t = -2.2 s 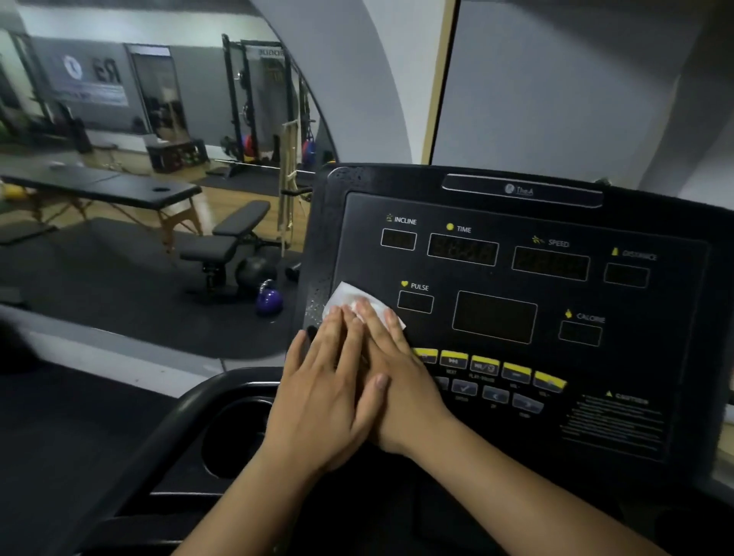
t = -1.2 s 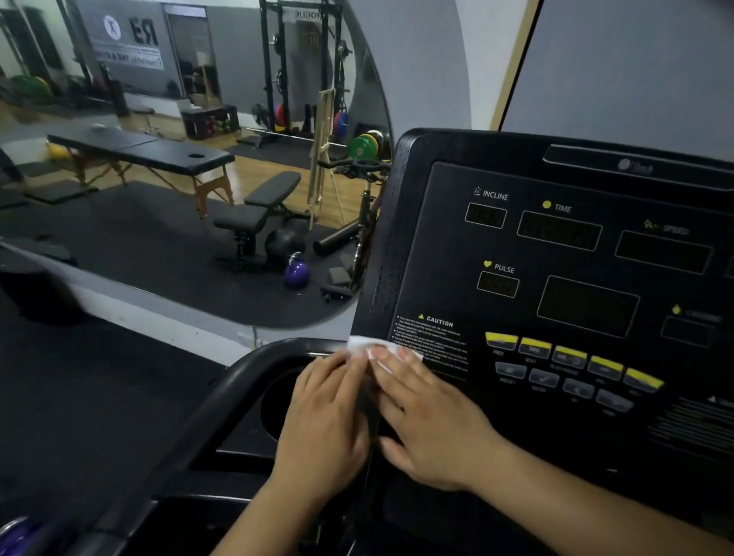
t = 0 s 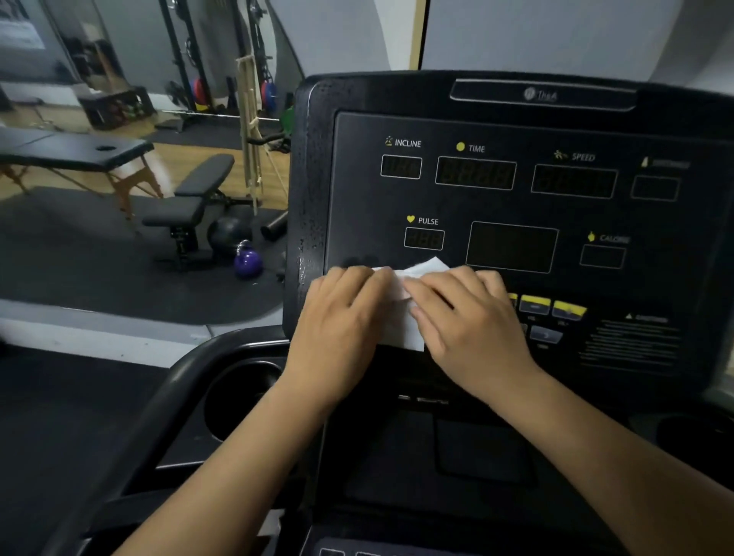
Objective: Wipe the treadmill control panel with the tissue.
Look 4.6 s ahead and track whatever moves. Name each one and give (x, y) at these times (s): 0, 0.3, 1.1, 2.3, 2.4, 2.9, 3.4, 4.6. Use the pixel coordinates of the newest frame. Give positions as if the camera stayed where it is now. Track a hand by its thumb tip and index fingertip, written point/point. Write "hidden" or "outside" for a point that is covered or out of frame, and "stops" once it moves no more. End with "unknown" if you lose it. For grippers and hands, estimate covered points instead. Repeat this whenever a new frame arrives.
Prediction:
white tissue: (400, 303) (402, 306) (390, 329) (358, 317) (384, 276) (427, 285) (460, 295) (489, 300)
left hand: (368, 302)/(381, 271) (368, 297)/(373, 275) (341, 312)/(352, 302) (369, 368)/(350, 323) (396, 338)/(376, 285) (436, 348)/(417, 296) (470, 367)/(456, 315) (458, 315)/(463, 292)
right hand: (422, 298)/(413, 280) (438, 290)/(430, 288) (425, 327)/(415, 325) (392, 373)/(381, 319) (408, 337)/(399, 284) (453, 347)/(443, 297) (486, 376)/(477, 325) (543, 316)/(518, 299)

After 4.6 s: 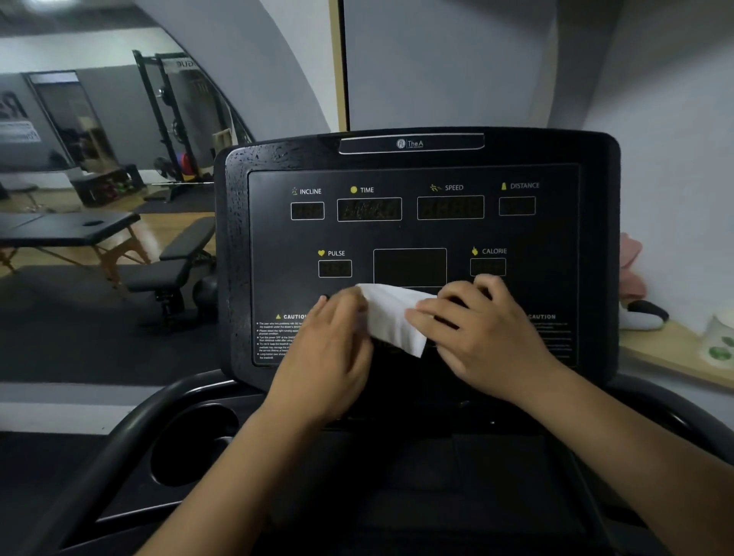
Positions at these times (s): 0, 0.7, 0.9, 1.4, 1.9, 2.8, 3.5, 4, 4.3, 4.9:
white tissue: (393, 315) (393, 279) (418, 321) (457, 326) (467, 335) (461, 354) (508, 266) (567, 282) (572, 302) (576, 300)
left hand: (361, 330)/(368, 311) (409, 365)/(392, 311) (433, 396)/(416, 337) (464, 411)/(450, 358) (463, 396)/(450, 353) (431, 391)/(437, 361) (510, 324)/(496, 276) (583, 350)/(562, 287) (603, 405)/(578, 336) (590, 384)/(565, 336)
right hand: (444, 325)/(424, 312) (424, 347)/(415, 306) (450, 373)/(444, 327) (479, 409)/(472, 359) (489, 332)/(479, 315) (491, 404)/(475, 366) (529, 311)/(523, 275) (585, 321)/(580, 292) (604, 369)/(599, 326) (601, 391)/(586, 339)

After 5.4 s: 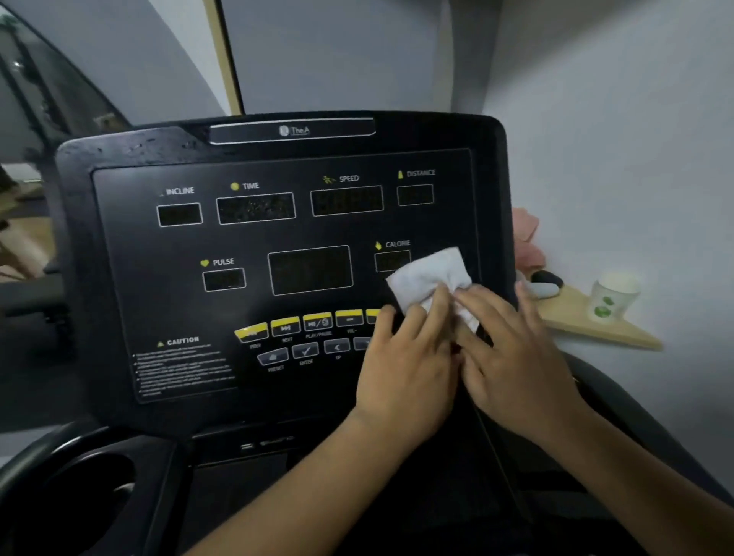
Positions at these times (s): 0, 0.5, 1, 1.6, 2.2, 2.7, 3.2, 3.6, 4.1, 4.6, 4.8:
white tissue: (432, 282) (268, 291) (108, 287) (99, 264) (132, 389) (147, 373) (191, 444) (194, 459) (235, 516) (213, 486) (222, 504)
left hand: (447, 355)/(440, 316) (274, 337)/(276, 328) (111, 353)/(99, 298) (124, 339)/(89, 268) (110, 391)/(94, 373) (122, 352)/(111, 347) (163, 448)/(177, 390) (164, 448)/(175, 451) (198, 542)/(212, 489) (202, 551)/(218, 522) outside/(220, 522)
right hand: (471, 348)/(459, 317) (313, 370)/(307, 321) (191, 391)/(151, 341) (167, 355)/(131, 302) (189, 417)/(181, 388) (159, 383)/(145, 336) (209, 412)/(189, 370) (221, 455)/(212, 454) (244, 509)/(260, 478) outside/(217, 510) outside/(222, 538)

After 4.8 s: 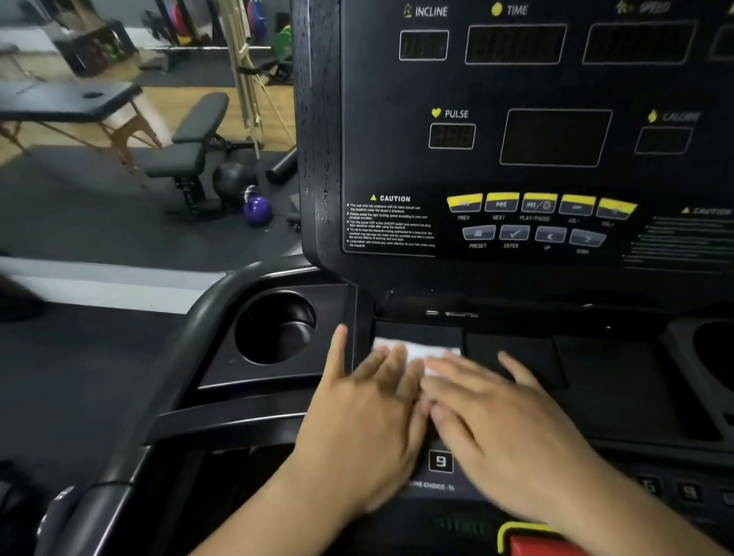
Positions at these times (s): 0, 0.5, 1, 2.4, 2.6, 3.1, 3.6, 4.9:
white tissue: (416, 353) (419, 334) (412, 370) (456, 388) (415, 378) (421, 375) (462, 380) (631, 383)
left hand: (414, 397)/(402, 368) (429, 378)/(418, 339) (403, 408)/(393, 389) (446, 450)/(437, 411) (412, 437)/(393, 399) (419, 412)/(407, 375) (477, 447)/(451, 402) (696, 472)/(635, 385)
right hand: (432, 402)/(412, 379) (445, 380)/(418, 344) (428, 418)/(403, 376) (480, 437)/(451, 384) (423, 427)/(404, 370) (451, 414)/(419, 364) (495, 433)/(457, 387) (703, 416)/(614, 384)

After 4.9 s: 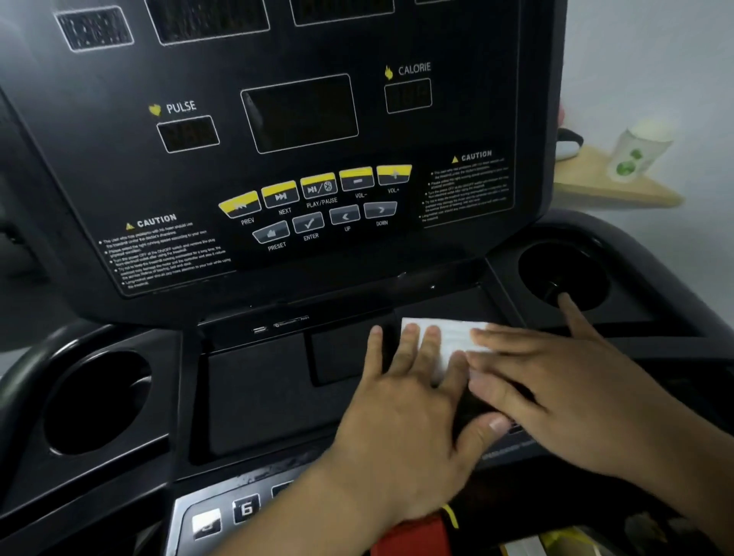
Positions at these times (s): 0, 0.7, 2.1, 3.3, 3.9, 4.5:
white tissue: (447, 342) (461, 306) (203, 444) outside outside (180, 546)
left hand: (502, 410)/(461, 337) (509, 389)/(483, 314) (191, 510)/(213, 466) outside/(167, 536) outside outside/(189, 516)
right hand: (481, 365)/(445, 342) (468, 348)/(459, 306) (150, 544)/(244, 440) outside outside outside/(226, 519)

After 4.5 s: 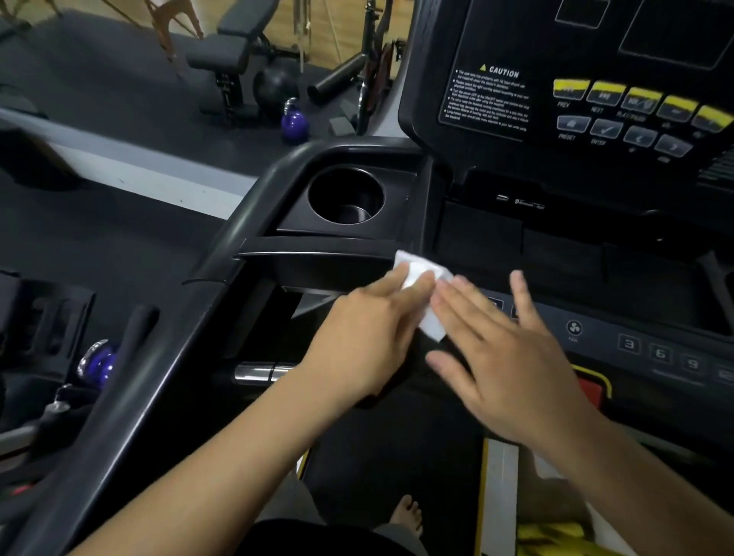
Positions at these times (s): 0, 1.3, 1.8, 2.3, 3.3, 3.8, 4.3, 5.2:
white tissue: (425, 289) (422, 331) (492, 341) (491, 339) (495, 277) (672, 320) outside (622, 327)
left hand: (425, 307)/(437, 276) (400, 383)/(407, 331) (467, 413)/(470, 343) (475, 422)/(461, 350) (517, 340)/(486, 289) (703, 391)/(666, 315) outside (649, 421)/(587, 347)
right hand: (429, 352)/(440, 299) (443, 414)/(443, 349) (506, 421)/(504, 359) (488, 424)/(489, 361) (514, 353)/(505, 300) (669, 392)/(657, 339) outside (612, 388)/(616, 338)

